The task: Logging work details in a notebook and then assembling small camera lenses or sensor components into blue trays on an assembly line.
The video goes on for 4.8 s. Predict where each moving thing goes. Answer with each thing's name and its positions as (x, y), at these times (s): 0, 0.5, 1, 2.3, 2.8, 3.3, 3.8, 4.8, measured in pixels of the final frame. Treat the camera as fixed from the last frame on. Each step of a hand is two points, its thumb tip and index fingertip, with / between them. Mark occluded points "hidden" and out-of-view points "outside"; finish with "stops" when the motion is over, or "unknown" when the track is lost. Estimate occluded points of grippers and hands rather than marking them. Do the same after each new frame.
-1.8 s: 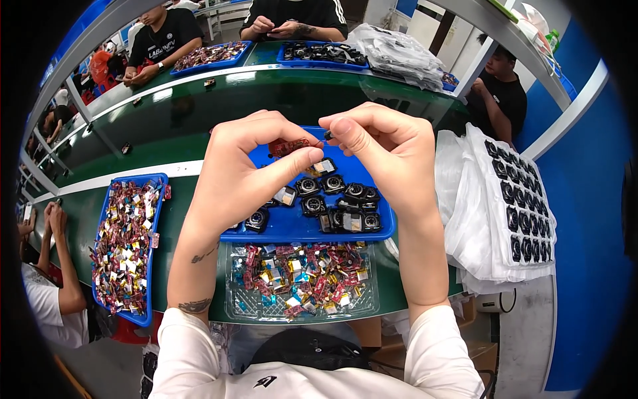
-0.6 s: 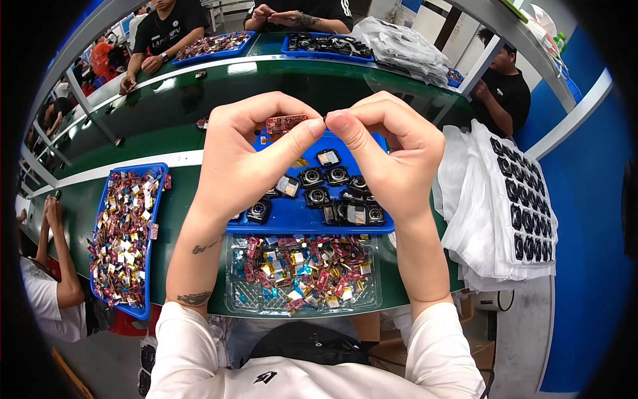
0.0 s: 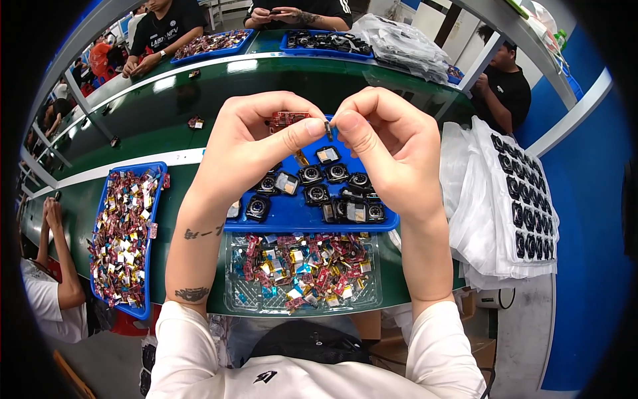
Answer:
red circuit board with battery: (289, 121) (253, 110) (248, 103) (271, 109) (280, 117) (300, 116) (319, 105) (327, 102)
black camera housing: (286, 183) (286, 183) (289, 183) (304, 124) (315, 125) (320, 114) (322, 107) (330, 101)
left hand: (323, 125)/(323, 121) (273, 117)/(275, 127) (282, 109)/(284, 112) (287, 112)/(283, 116) (296, 118)/(292, 114) (302, 112)/(302, 101) (314, 111)/(310, 111) (321, 119)/(308, 108)
right hand: (335, 119)/(334, 122) (307, 194)/(303, 186) (292, 193)/(289, 166) (301, 146)/(294, 103) (314, 115)/(302, 102) (322, 108)/(320, 90) (329, 107)/(329, 92) (344, 100)/(344, 85)

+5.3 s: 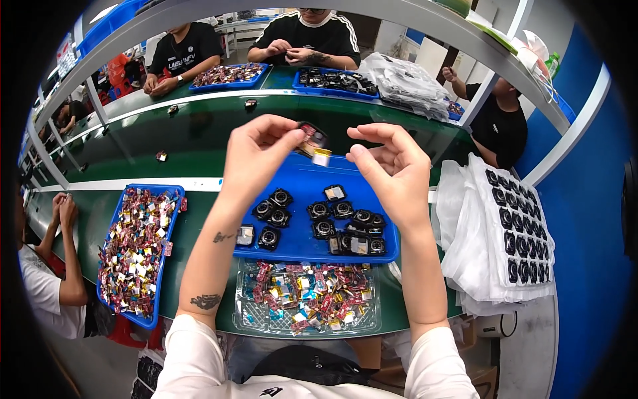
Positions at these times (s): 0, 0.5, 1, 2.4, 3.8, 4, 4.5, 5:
red circuit board with battery: (307, 136) hidden hidden (184, 167) stops
black camera housing: (313, 137) hidden hidden (186, 166) stops
red circuit board with battery: hidden hidden hidden (335, 196) (304, 185) (292, 177) (293, 175) (282, 172)
left hand: (300, 133)/(298, 128) (250, 149)/(245, 151) (288, 225)/(278, 223) (314, 193)/(311, 195) (321, 192)/(323, 185) (318, 180)/(316, 178) (313, 185)/(313, 189) (307, 174)/(305, 174)
right hand: (356, 149)/(361, 130) (386, 142)/(381, 137) (368, 144)/(367, 144) (338, 193)/(339, 196) (335, 170)/(335, 169) (333, 165)/(336, 171) (318, 174)/(324, 172) (321, 240)/(317, 218)

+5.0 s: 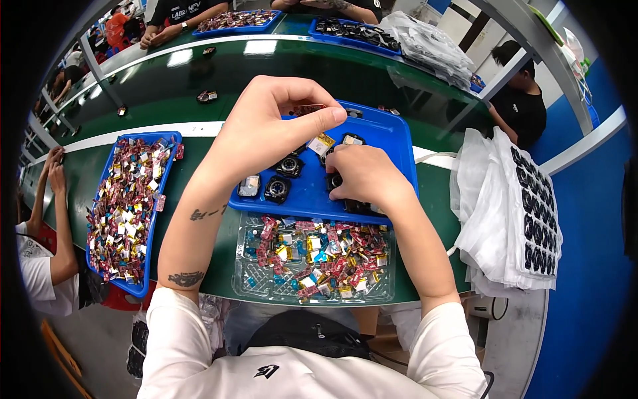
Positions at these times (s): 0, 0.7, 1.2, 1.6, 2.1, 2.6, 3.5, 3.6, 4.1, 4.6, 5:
red circuit board with battery: (309, 110) (311, 109) (309, 110) (307, 109) (355, 105) (366, 108) (355, 117) (348, 146) (412, 99) (413, 115) (415, 137)
black camera housing: (337, 183) (350, 119) (345, 119) (343, 116) (367, 102) (378, 100) (364, 121) (355, 147) (417, 97) (417, 113) (416, 133)
left hand: (342, 114)/(337, 116) (335, 111)/(332, 115) (335, 111)/(332, 116) (333, 106)/(330, 111) (335, 109)/(333, 98) (350, 117)/(347, 117) (339, 115)/(336, 113) (340, 132)/(336, 130) (322, 92)/(324, 72) (330, 94)/(331, 65) (328, 95)/(333, 82)
right hand: (337, 195)/(334, 170) (360, 140)/(355, 94) (356, 141)/(353, 93) (347, 134)/(347, 95) (379, 96)/(376, 85) (375, 99)/(381, 90) (375, 122)/(363, 115) (370, 155)/(359, 152) (424, 99)/(415, 98) (432, 133)/(435, 132) (333, 143)/(330, 135)

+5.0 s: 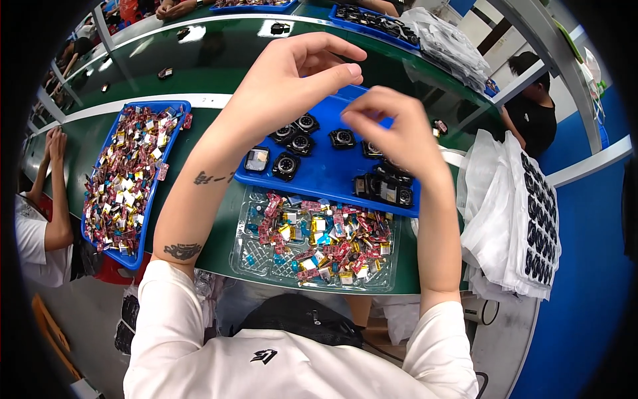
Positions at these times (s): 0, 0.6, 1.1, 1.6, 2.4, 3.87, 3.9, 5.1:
red circuit board with battery: hidden (311, 145) (374, 82) (368, 78) (380, 88) (381, 82) (379, 85) (362, 113)
left hand: (356, 71)/(360, 59) (360, 69)/(361, 70) (364, 104)/(375, 73) (351, 78)/(342, 74) (367, 82)/(358, 81) (359, 89)/(372, 74) (363, 92)/(376, 74) (384, 105)/(377, 109)
right hand: (351, 123)/(348, 114) (326, 148)/(319, 141) (389, 92)/(381, 84) (372, 104)/(376, 65) (397, 94)/(383, 89) (374, 125)/(391, 100) (375, 121)/(391, 96) (414, 100)/(402, 112)

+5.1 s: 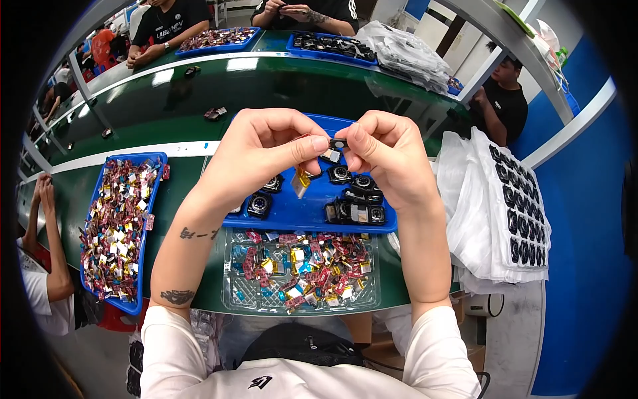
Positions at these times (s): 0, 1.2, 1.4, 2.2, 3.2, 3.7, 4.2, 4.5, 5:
red circuit board with battery: (307, 152) (295, 135) (298, 137) (283, 136) (286, 125) (281, 122) (268, 115) (273, 121) (276, 128)
black camera housing: hidden hidden hidden hidden (306, 201) (288, 205) (311, 133) (326, 133) (315, 130)
left hand: (325, 141)/(322, 144) (313, 127)/(313, 132) (314, 126)/(315, 130) (297, 122)/(296, 135) (310, 122)/(306, 126) (310, 121)/(306, 125) (299, 113)/(296, 119) (304, 115)/(300, 122) (299, 120)/(296, 127)
right hand: (351, 129)/(345, 142) (327, 131)/(329, 133) (331, 134)/(333, 133) (321, 172)/(322, 168) (314, 174)/(311, 155) (292, 210)/(289, 193) (307, 141)/(315, 125) (318, 126)/(324, 97) (315, 130)/(312, 108)

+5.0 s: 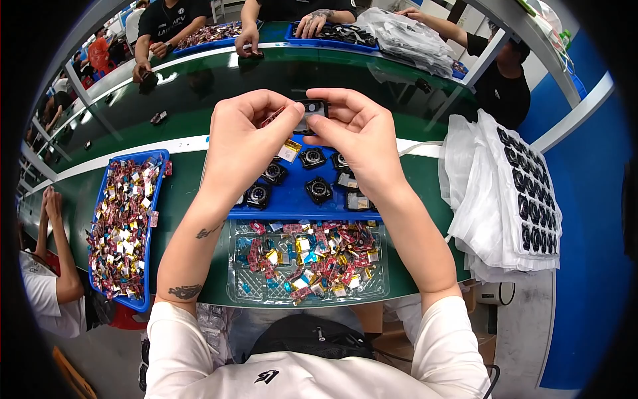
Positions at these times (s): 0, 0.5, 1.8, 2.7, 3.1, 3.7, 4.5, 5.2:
red circuit board with battery: (273, 116) (274, 117) (312, 109) (380, 106) hidden hidden hidden hidden
black camera housing: (312, 115) (313, 117) (328, 110) (383, 103) hidden hidden hidden hidden
left hand: (296, 106)/(294, 114) (296, 106)/(294, 113) (310, 114)/(298, 116) unknown
right hand: (313, 115)/(309, 93) (311, 116)/(307, 98) (323, 109)/(331, 100) (379, 102)/(378, 98) (320, 85)/(322, 93) (281, 88)/(292, 90) (265, 378)/(263, 361) (280, 389)/(285, 365)

